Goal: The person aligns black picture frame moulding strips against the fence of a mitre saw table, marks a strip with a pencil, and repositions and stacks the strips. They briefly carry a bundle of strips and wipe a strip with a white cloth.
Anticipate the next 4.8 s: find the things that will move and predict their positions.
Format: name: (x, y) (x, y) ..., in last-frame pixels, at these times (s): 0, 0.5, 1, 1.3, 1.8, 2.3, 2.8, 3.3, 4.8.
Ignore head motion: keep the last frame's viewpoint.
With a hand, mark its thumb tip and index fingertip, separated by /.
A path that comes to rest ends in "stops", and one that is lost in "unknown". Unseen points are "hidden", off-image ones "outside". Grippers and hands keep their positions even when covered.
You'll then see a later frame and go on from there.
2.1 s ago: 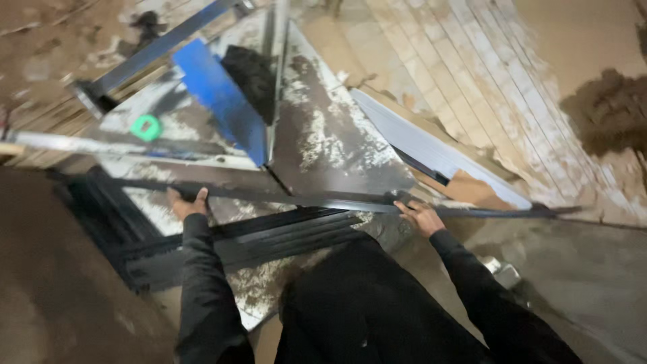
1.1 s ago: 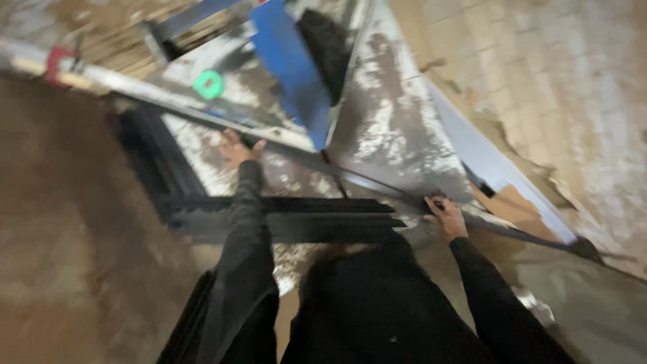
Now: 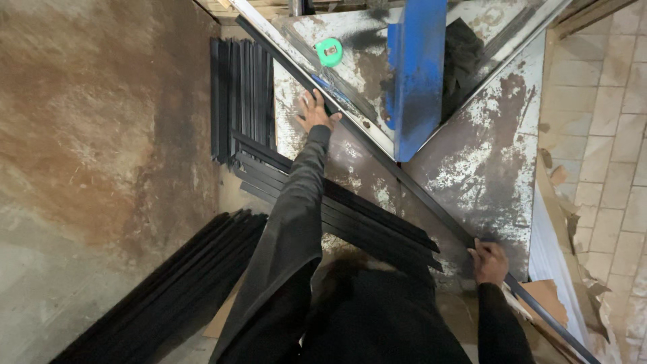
long black moulding strip: (414, 188) (417, 186) (414, 175) (415, 176) (412, 183) (405, 184) (404, 185) (418, 192) (413, 308)
left hand: (344, 114)/(314, 80) (349, 111)/(315, 77) (351, 111)/(319, 81) (351, 107)/(319, 77) (362, 125)/(338, 98) (363, 142)/(335, 110) (367, 145)/(341, 114) (368, 146)/(342, 114) (315, 245)/(312, 238)
right hand: (467, 245)/(473, 234) (470, 238)/(479, 237) (475, 240)/(483, 228) (474, 237)/(481, 229) (470, 244)/(475, 230) (463, 241)/(474, 244) (464, 248)/(469, 243) (464, 251)/(469, 245) (479, 361)/(490, 345)

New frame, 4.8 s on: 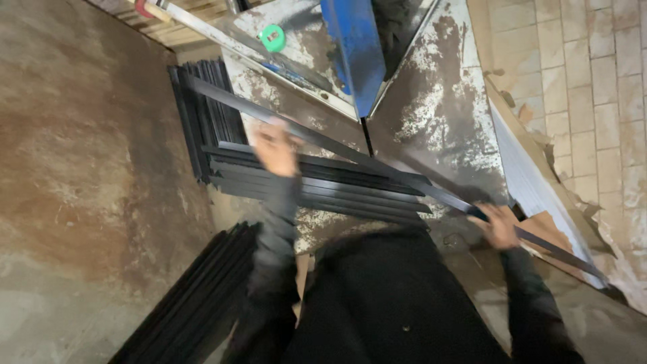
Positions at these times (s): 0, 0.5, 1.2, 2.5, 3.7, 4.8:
long black moulding strip: (389, 172) (396, 149) (378, 139) (393, 121) (481, 230) (440, 196)
left hand: (278, 123)/(274, 121) (285, 86)/(250, 65) (287, 83)/(255, 63) (323, 76)/(287, 52) (361, 170)/(357, 156) (380, 171)/(376, 163)
right hand: (469, 216)/(475, 199) (462, 185)/(460, 167) (439, 177)/(438, 164) (438, 154)/(439, 140) (440, 217)/(447, 210) (461, 212)/(468, 199)

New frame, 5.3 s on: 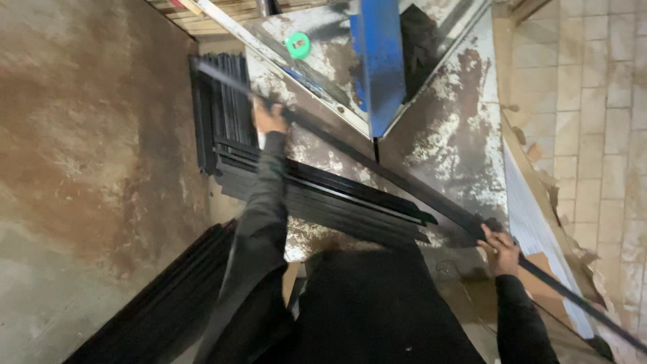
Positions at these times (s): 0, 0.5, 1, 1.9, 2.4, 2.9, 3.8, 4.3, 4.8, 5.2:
long black moulding strip: (414, 189) (391, 165) (385, 162) (413, 145) (484, 217) (471, 275) outside outside (100, 360) (94, 360)
short mitred black moulding strip: hidden hidden hidden hidden (300, 97) (324, 194) hidden hidden hidden hidden
left hand: (278, 94)/(247, 79) (312, 95)/(285, 73) (300, 92)/(273, 68) (334, 83)/(307, 55) (313, 102)/(314, 90) (364, 207)/(364, 199) outside outside outside outside
right hand: (475, 237)/(478, 220) (445, 212)/(444, 199) (434, 205)/(433, 195) (435, 167)/(439, 164) (466, 207)/(474, 195) (463, 285)/(478, 272) (382, 307)/(375, 282) (385, 276)/(386, 250) (338, 288)/(342, 260) (327, 275)/(331, 247)

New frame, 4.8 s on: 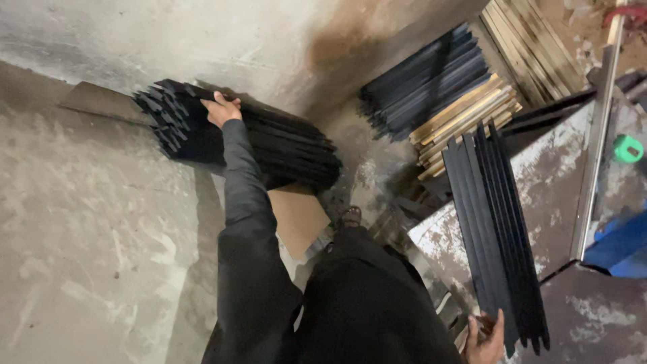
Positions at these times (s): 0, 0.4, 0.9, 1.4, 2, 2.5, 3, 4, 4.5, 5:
batch of mitred black moulding strips: (495, 240) (495, 240) (495, 240) (495, 240) (495, 240) (494, 234) (487, 240) (505, 289) (511, 291) (511, 291)
short mitred black moulding strip: hidden hidden hidden hidden hidden hidden hidden (531, 289) (585, 353) (635, 309)
left hand: (210, 78)/(187, 84) (206, 77)/(186, 83) (207, 84)/(210, 102) (206, 90)/(223, 104) (347, 144)/(346, 138) (514, 228)/(548, 206) (499, 237)/(520, 216) (516, 273)/(528, 260) (530, 330)/(533, 315) (509, 267)/(506, 265)
right hand: (469, 312)/(502, 303) (474, 296)/(510, 287) (467, 290)/(504, 283) (462, 300)/(495, 291) (461, 300)/(474, 294) (476, 255)/(520, 247) (490, 262)/(536, 256) (493, 319)/(536, 307) (583, 352)/(585, 347) outside

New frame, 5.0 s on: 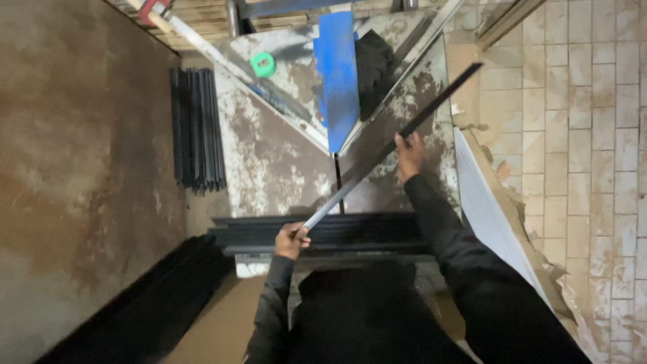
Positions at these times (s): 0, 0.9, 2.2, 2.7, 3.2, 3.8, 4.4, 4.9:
short mitred black moulding strip: (389, 149) (390, 99) (387, 106) (382, 62) (382, 104) (392, 104) (417, 166) (394, 208)
short mitred black moulding strip: hidden hidden hidden hidden hidden hidden (319, 220) (332, 224)
left hand: (306, 225)/(308, 222) (331, 172)/(328, 171) (273, 190)/(226, 181) (271, 150)/(223, 142) (338, 220)/(329, 206) (267, 183)/(249, 169) (288, 228)/(283, 210) (290, 236)/(287, 228)
right hand: (394, 130)/(407, 124) (399, 76)/(418, 47) (354, 149)/(381, 111) (345, 110)/(375, 66) (354, 142)/(374, 103) (363, 148)/(363, 121) (352, 199)/(358, 190) (321, 223)/(327, 215)

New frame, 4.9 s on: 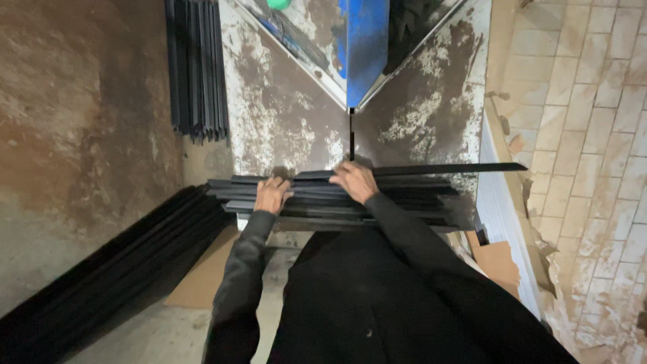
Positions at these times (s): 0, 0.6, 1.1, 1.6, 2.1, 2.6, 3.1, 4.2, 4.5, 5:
short mitred black moulding strip: (339, 182) (400, 108) (407, 62) (412, 63) (407, 66) (413, 60) (418, 46) (441, 71) (440, 132) (420, 174)
left hand: (294, 191)/(292, 183) (310, 175)/(312, 170) (329, 144)/(320, 132) (342, 128)/(337, 128) (346, 128)/(342, 128) (341, 123)/(337, 123) (277, 140)/(231, 126) (293, 159)/(282, 151) (298, 132)/(294, 125) (259, 190)/(257, 167)
right hand: (328, 180)/(336, 172) (406, 104)/(414, 85) (417, 35)/(444, 5) (433, 19)/outside (427, 26)/outside (372, 101)/(408, 56) (378, 92)/(410, 44) (384, 127)/(393, 95) (366, 156)/(381, 140) (352, 188)/(358, 168)

